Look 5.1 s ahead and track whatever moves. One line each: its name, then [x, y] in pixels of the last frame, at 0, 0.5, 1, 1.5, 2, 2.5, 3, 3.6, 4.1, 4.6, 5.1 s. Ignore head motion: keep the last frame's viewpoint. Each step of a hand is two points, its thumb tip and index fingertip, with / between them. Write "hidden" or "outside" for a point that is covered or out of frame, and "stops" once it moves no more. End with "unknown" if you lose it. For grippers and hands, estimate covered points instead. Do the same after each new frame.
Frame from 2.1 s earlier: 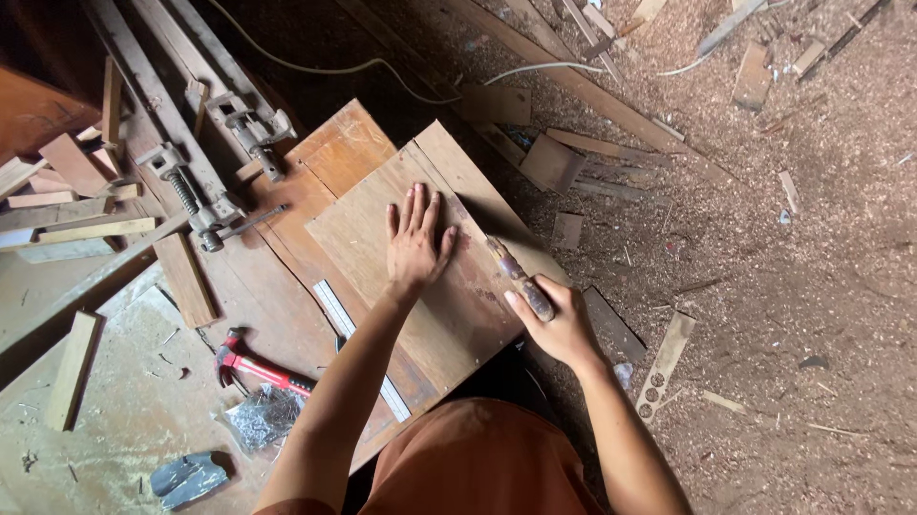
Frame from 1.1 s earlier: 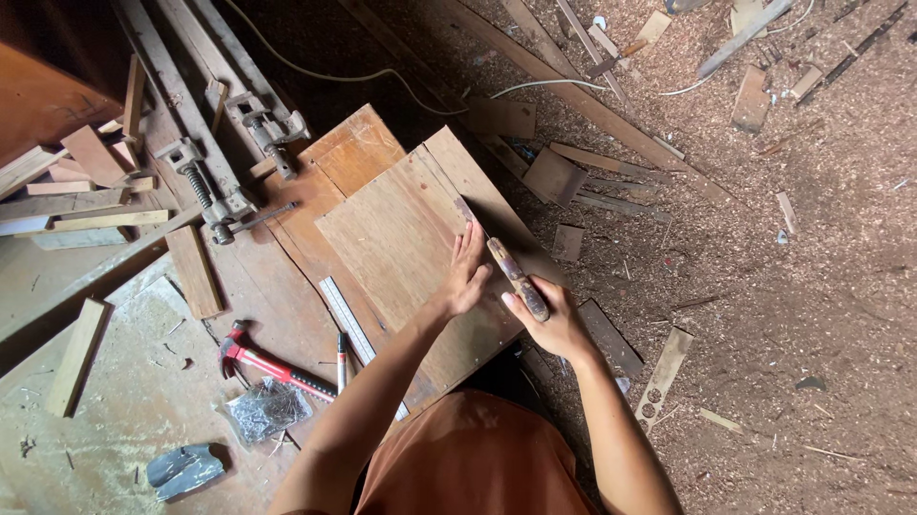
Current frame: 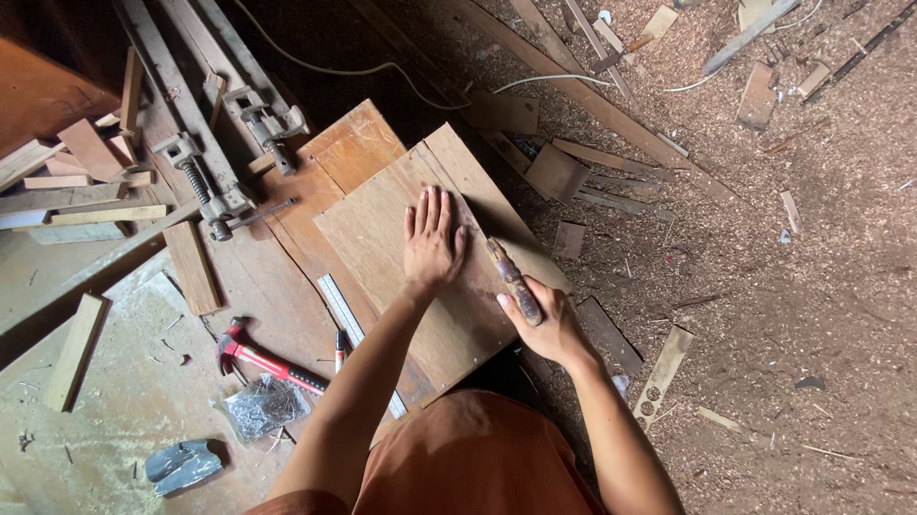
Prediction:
hand saw with worn handle: [499, 255] [492, 253] [528, 299] [536, 312] [507, 269] [483, 231] [507, 266] [531, 295] [544, 324] [491, 245] [488, 239]
right hand: [504, 300]/[517, 312] [494, 289]/[501, 297] [538, 347]/[554, 371] [545, 370]/[559, 390] [510, 312]/[521, 330] [483, 265]/[492, 273] [510, 305]/[522, 325] [537, 343]/[553, 364] [563, 391]/[577, 413] [491, 279]/[507, 295] [492, 279]/[506, 299]

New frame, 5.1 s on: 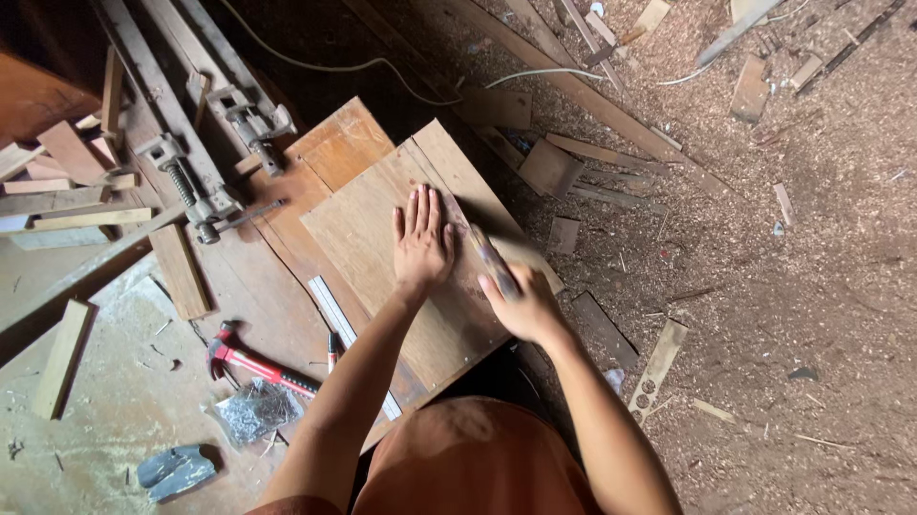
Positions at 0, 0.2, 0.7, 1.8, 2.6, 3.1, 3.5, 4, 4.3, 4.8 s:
hand saw with worn handle: [481, 243] [490, 257] [484, 245] [515, 320] [520, 322] [521, 312] [492, 260] [530, 319] [486, 251] [496, 274]
right hand: [486, 283]/[500, 303] [496, 298]/[514, 315] [487, 279]/[503, 296] [524, 378]/[535, 394] [533, 387]/[541, 400] [526, 357]/[539, 380] [495, 298]/[507, 313] [544, 383]/[554, 402] [485, 287]/[501, 294] [503, 315]/[516, 332]

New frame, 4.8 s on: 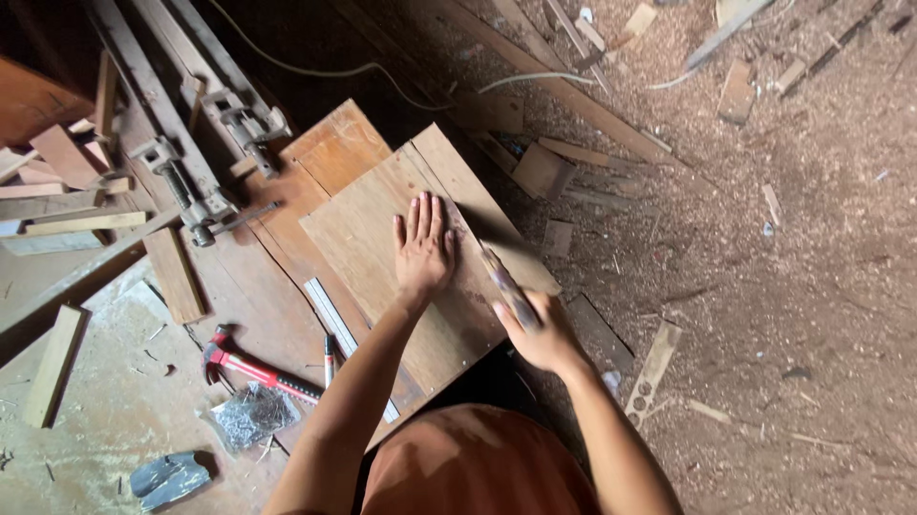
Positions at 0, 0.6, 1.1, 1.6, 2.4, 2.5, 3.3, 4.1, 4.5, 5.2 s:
hand saw with worn handle: [493, 265] [517, 294] [518, 301] [482, 242] [500, 261] [521, 296] [496, 263] stops
left hand: [450, 229]/[434, 193] [452, 228]/[436, 193] [450, 220]/[435, 185] [451, 228]/[436, 193] [453, 224]/[437, 190] [452, 223]/[436, 189] [453, 233]/[452, 196] [477, 247]/[481, 216] [478, 241]/[480, 222] [482, 246]/[482, 213]
right hand: [500, 305]/[512, 322] [526, 342]/[541, 360] [529, 359]/[545, 379] [483, 277]/[495, 290] [505, 307]/[517, 327] [529, 343]/[539, 362] [498, 309]/[514, 323] stops

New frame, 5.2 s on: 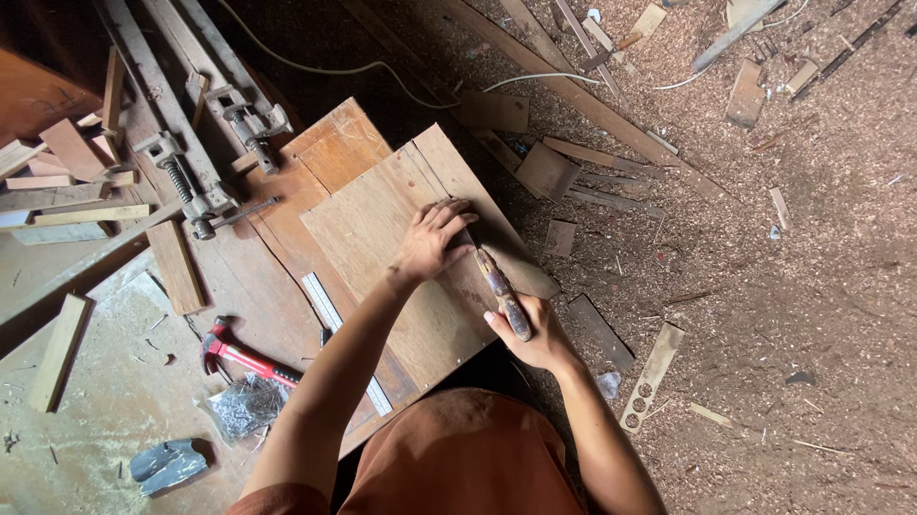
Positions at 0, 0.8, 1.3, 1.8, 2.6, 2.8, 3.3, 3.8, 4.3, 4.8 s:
hand saw with worn handle: [487, 265] [490, 264] [489, 264] [492, 264] [491, 263] [492, 265] [490, 264] [488, 265] [468, 230] [483, 259]
left hand: [475, 248]/[475, 215] [418, 236]/[387, 199] [449, 280]/[399, 210] [462, 288]/[429, 220] [450, 269]/[424, 220] [441, 260]/[424, 217] [420, 235]/[392, 200] [447, 249]/[425, 206] stops
right hand: [491, 316]/[509, 329] [493, 317]/[510, 327] [494, 319]/[511, 327] [495, 316]/[511, 327] [495, 317]/[510, 325] [496, 318]/[511, 326] [495, 316]/[510, 325] [493, 315]/[504, 326] [471, 265]/[477, 266] [488, 301]/[502, 321]

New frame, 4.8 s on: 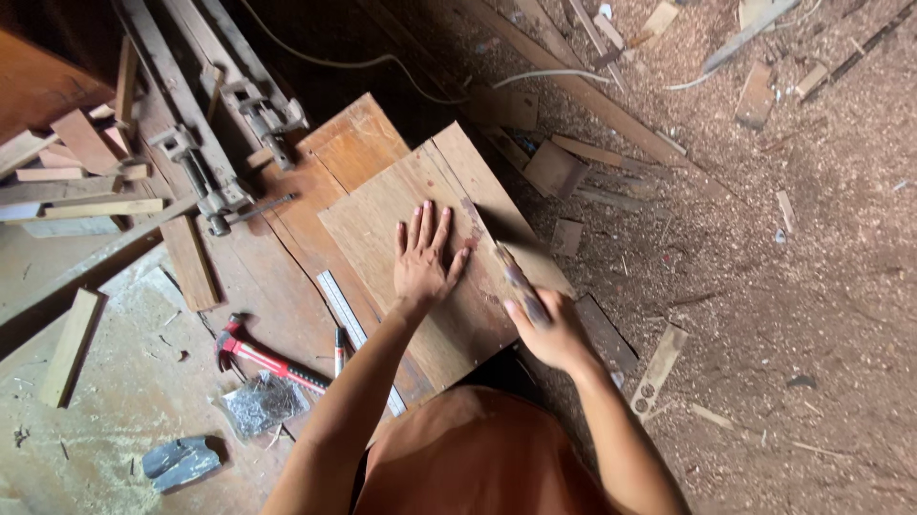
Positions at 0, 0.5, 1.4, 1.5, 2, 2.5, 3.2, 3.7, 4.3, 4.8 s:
hand saw with worn handle: [507, 262] [541, 310] [504, 251] [512, 262] [504, 246] [535, 299] [507, 259] [544, 324] [543, 323] [500, 247]
right hand: [512, 304]/[525, 324] [549, 364]/[566, 387] [502, 284]/[517, 302] [515, 306]/[533, 328] [503, 283]/[519, 302] [540, 352]/[560, 372] [508, 300]/[524, 319] [560, 376]/[576, 394] [553, 380]/[562, 401] [501, 279]/[510, 290]

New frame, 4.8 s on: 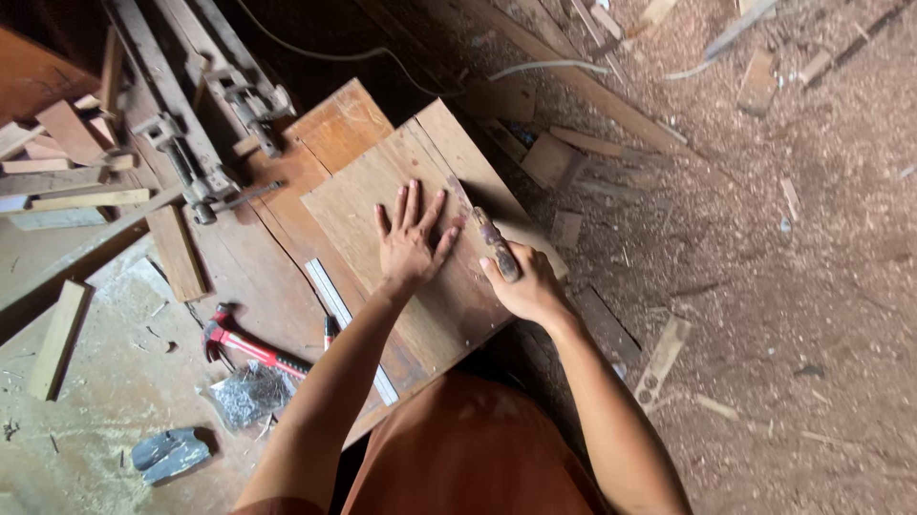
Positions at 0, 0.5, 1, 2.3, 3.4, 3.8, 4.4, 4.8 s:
hand saw with worn handle: [487, 230] [492, 237] [511, 294] [494, 241] [491, 241] [491, 237] [491, 250] [488, 238]
left hand: [457, 233]/[442, 192] [458, 236]/[443, 195] [464, 239]/[449, 198] [394, 192]/[350, 181] [490, 182]/[485, 174] [487, 170]/[488, 145] [452, 205]/[451, 171] [452, 210]/[451, 175]
right hand: [488, 263]/[498, 275] [494, 273]/[508, 291] [510, 336]/[522, 351] [500, 282]/[510, 293] [498, 285]/[506, 294] [498, 282]/[510, 295] [493, 291]/[508, 300] [493, 287]/[506, 292]

